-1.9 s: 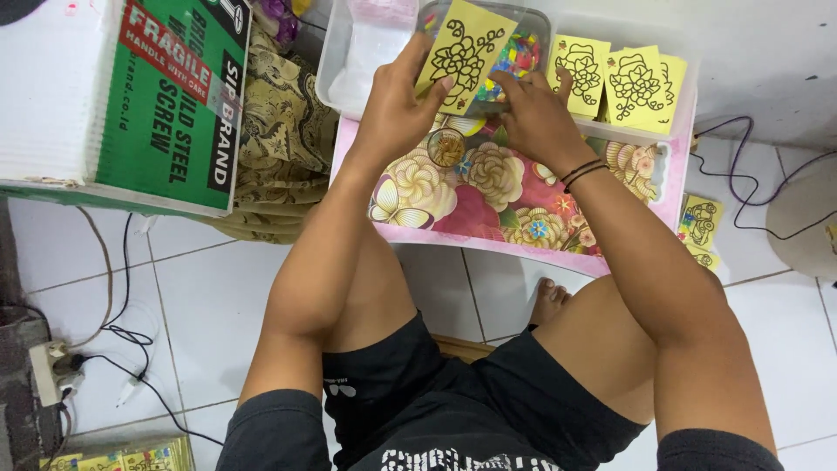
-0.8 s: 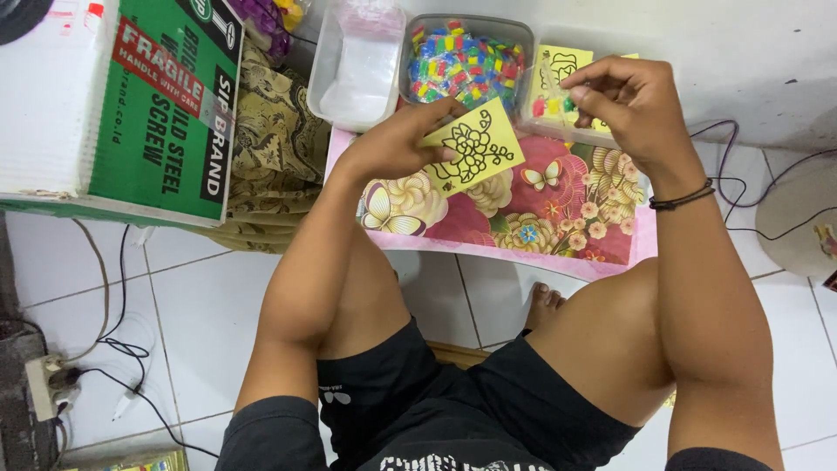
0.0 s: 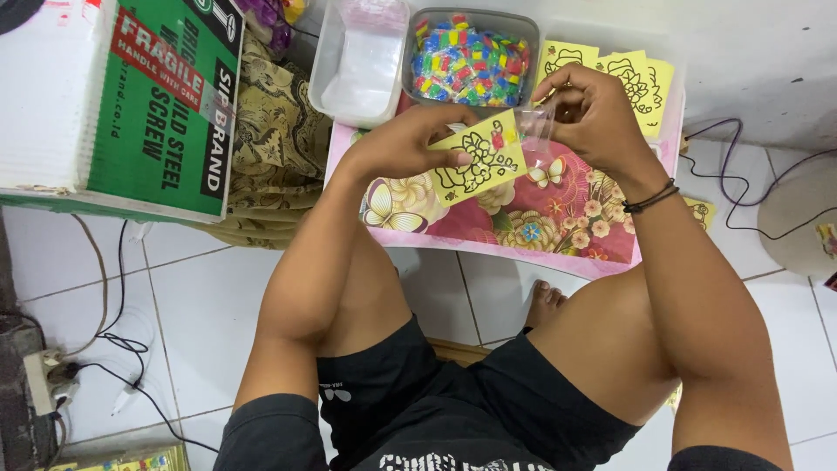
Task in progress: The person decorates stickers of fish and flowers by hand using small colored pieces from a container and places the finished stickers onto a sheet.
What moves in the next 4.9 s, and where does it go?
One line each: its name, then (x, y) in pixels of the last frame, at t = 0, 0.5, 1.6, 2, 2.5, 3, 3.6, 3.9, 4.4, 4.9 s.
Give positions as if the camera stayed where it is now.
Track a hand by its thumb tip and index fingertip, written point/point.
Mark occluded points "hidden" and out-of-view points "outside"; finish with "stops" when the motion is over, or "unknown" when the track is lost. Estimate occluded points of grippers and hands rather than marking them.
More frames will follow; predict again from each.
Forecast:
yellow flower card in clear sleeve: (476, 157) (478, 157) (477, 161) (487, 162) (491, 162) (493, 164) (495, 167) (497, 165) (494, 136) (501, 122)
strip of small colored packets: (505, 133) (487, 148) (480, 146) (482, 150) (484, 150) (485, 155) (487, 160) (492, 157) (483, 129) (484, 134)
left hand: (462, 161)/(472, 133) (461, 157)/(472, 127) (451, 161)/(464, 135) (462, 160)/(473, 129) (469, 163)/(476, 130) (472, 167)/(482, 131) (476, 167)/(488, 139) (476, 159)/(488, 140) (464, 135)/(467, 121) (472, 148)/(479, 108)
right hand: (524, 126)/(537, 103) (504, 141)/(525, 146) (515, 143)/(501, 129) (505, 155)/(510, 144) (501, 157)/(507, 147) (505, 157)/(508, 147) (509, 154)/(513, 149) (514, 154)/(521, 148) (648, 31)/(600, 67) (548, 97)/(585, 14)

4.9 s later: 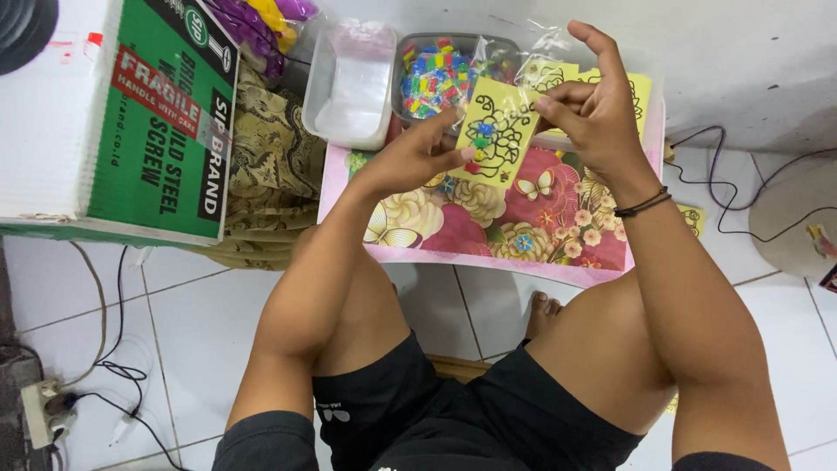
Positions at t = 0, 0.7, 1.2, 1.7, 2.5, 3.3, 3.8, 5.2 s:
yellow flower card in clear sleeve: (496, 132) (495, 158) (493, 149) (497, 134) (505, 128) (499, 151) (491, 149) (486, 167)
strip of small colored packets: (480, 144) (479, 172) (477, 164) (482, 143) (492, 136) (485, 163) (478, 155) (478, 172)
left hand: (468, 157)/(475, 118) (460, 120)/(448, 71) (457, 113)/(449, 97) (462, 117)/(461, 93) (459, 126)/(461, 101) (480, 135)/(477, 122) (463, 139)/(473, 133) (465, 147)/(480, 143)
right hand: (541, 107)/(574, 28) (528, 131)/(548, 48) (541, 117)/(543, 89) (534, 116)/(533, 105) (538, 104)/(535, 94) (523, 116)/(536, 87) (514, 126)/(513, 104) (491, 148)/(492, 143)

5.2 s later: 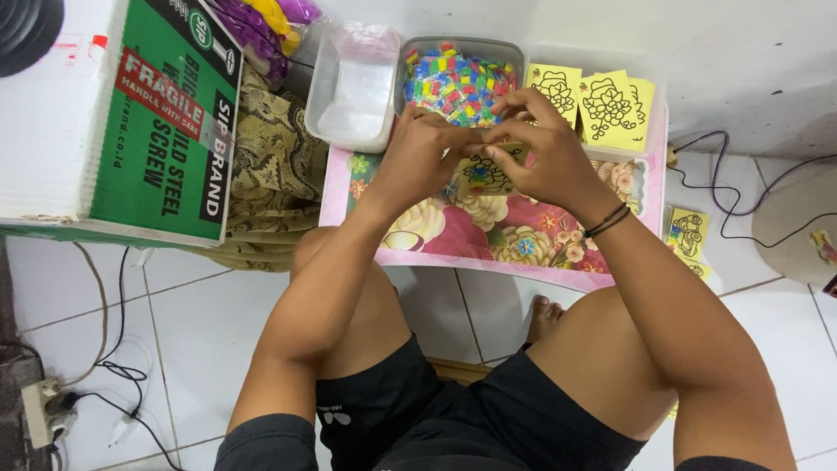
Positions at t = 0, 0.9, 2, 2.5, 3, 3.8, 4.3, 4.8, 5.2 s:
yellow flower card in clear sleeve: (487, 170) (489, 168) (511, 148) (503, 158) (496, 164) (487, 152) (479, 154) (496, 152) (517, 149)
strip of small colored packets: (479, 175) (476, 177) (497, 161) (490, 170) (481, 175) (472, 164) (477, 164) (482, 164) (503, 163)
left hand: (466, 149)/(480, 146) (468, 138)/(472, 134) (455, 109)/(454, 106) (470, 135)/(461, 134) (464, 133)/(461, 137) (456, 133)/(457, 129) (473, 146)/(472, 142) (461, 122)/(455, 124) (469, 117)/(461, 124)
right hand: (491, 151)/(492, 146) (510, 138)/(518, 134) (546, 117)/(553, 124) (532, 126)/(544, 137) (526, 127)/(536, 138) (546, 106)/(547, 117) (493, 151)/(500, 145) (526, 129)/(534, 130) (547, 124)/(572, 138)

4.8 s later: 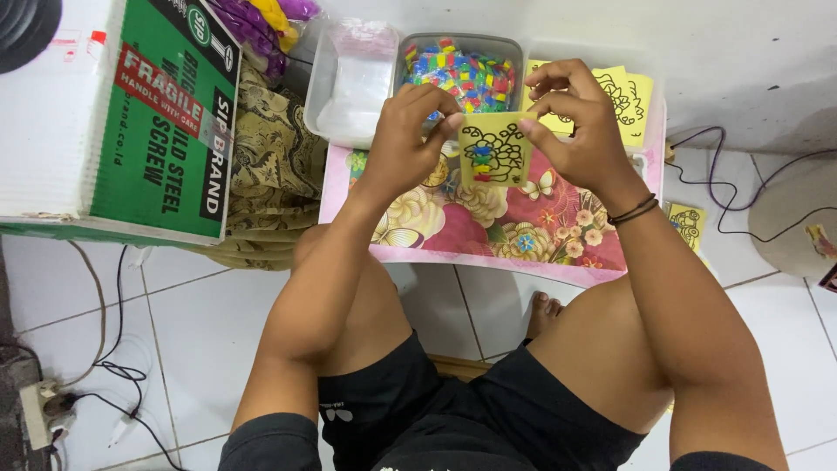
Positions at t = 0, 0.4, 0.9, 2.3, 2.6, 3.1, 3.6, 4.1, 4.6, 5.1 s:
yellow flower card in clear sleeve: (494, 149) (516, 146) (494, 168) (515, 169) (548, 148) (507, 178) (504, 174) (498, 168) (535, 153) (517, 178)
strip of small colored packets: (481, 161) (502, 160) (479, 178) (502, 184) (531, 156) (493, 191) (488, 188) (483, 183) (518, 165) (504, 191)
left hand: (459, 119)/(454, 121) (468, 114)/(459, 121) (483, 137)/(486, 131) (480, 137)/(482, 135) (459, 111)/(459, 104) (487, 143)/(486, 141) (486, 134)/(482, 132) (477, 133)/(475, 133) (461, 124)/(461, 127) (489, 146)/(495, 140)
right hand: (524, 126)/(532, 127) (546, 121)/(570, 134) (509, 139)/(532, 154) (542, 137)/(559, 140) (581, 119)/(597, 130) (531, 143)/(553, 149) (552, 139)/(552, 144) (551, 122)/(539, 123) (557, 115)/(556, 125) (530, 141)/(536, 151)

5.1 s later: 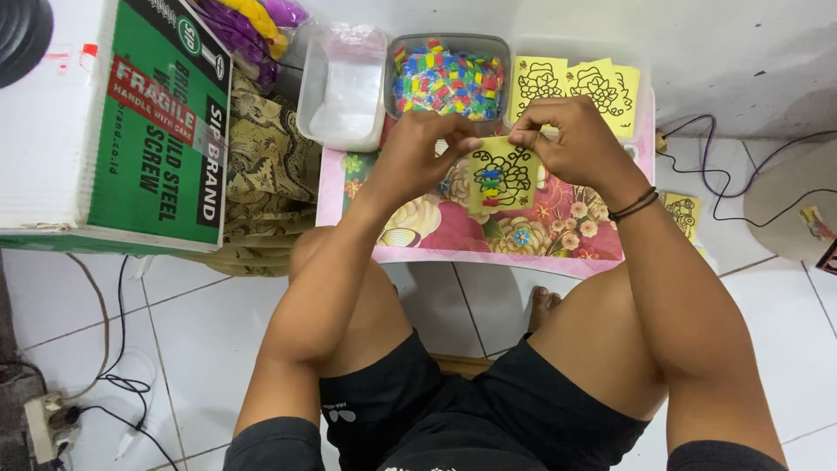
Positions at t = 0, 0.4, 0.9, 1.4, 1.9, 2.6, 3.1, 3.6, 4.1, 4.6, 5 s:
yellow flower card in clear sleeve: (502, 174) (501, 172) (486, 157) (486, 155) (496, 148) (495, 142) (498, 143) (486, 147) (487, 163) (496, 172) (493, 165)
strip of small colored packets: (490, 187) (488, 187) (474, 174) (473, 168) (485, 162) (483, 160) (489, 162) (476, 164) (476, 174) stops
left hand: (472, 144)/(478, 137) (469, 139)/(471, 146) (455, 121)/(457, 132) (459, 124)/(455, 131) (459, 134)/(454, 135) (456, 123)/(449, 135) (458, 113)/(449, 96) (459, 129)/(460, 98) (463, 143)/(467, 113) (463, 148)/(467, 143) (458, 135)/(456, 141)
right hand: (514, 137)/(520, 146) (512, 135)/(521, 139) (529, 128)/(531, 139) (526, 119)/(525, 119) (534, 108)/(539, 116) (523, 121)/(531, 89) (524, 120)/(524, 80) (514, 112)/(513, 78) (506, 135)/(500, 132) (510, 135)/(508, 142) (513, 132)/(520, 131)

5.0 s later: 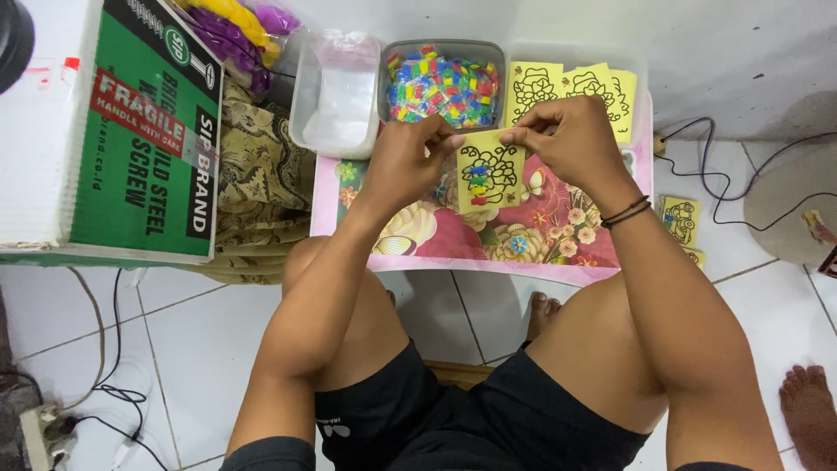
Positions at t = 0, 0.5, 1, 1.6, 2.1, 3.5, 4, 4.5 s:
yellow flower card in clear sleeve: (490, 170) (504, 164) (490, 176) (482, 176) (480, 171) (507, 135) (549, 112) (681, 117)
strip of small colored packets: (477, 184) (491, 178) (478, 189) (470, 187) (467, 182) (501, 156) (534, 126) (665, 113)
left hand: (455, 140)/(453, 147) (442, 131)/(433, 144) (460, 149)/(458, 144) (452, 146)/(451, 156) (444, 140)/(448, 135) (452, 144)/(448, 126) (444, 152)/(442, 147) (417, 131)/(424, 125)
right hand: (510, 136)/(517, 136) (523, 134)/(533, 138) (506, 138)/(515, 141) (484, 162)/(491, 145) (514, 135)/(518, 141) (538, 122)/(546, 90) (582, 109)/(591, 105) (736, 130)/(750, 129)

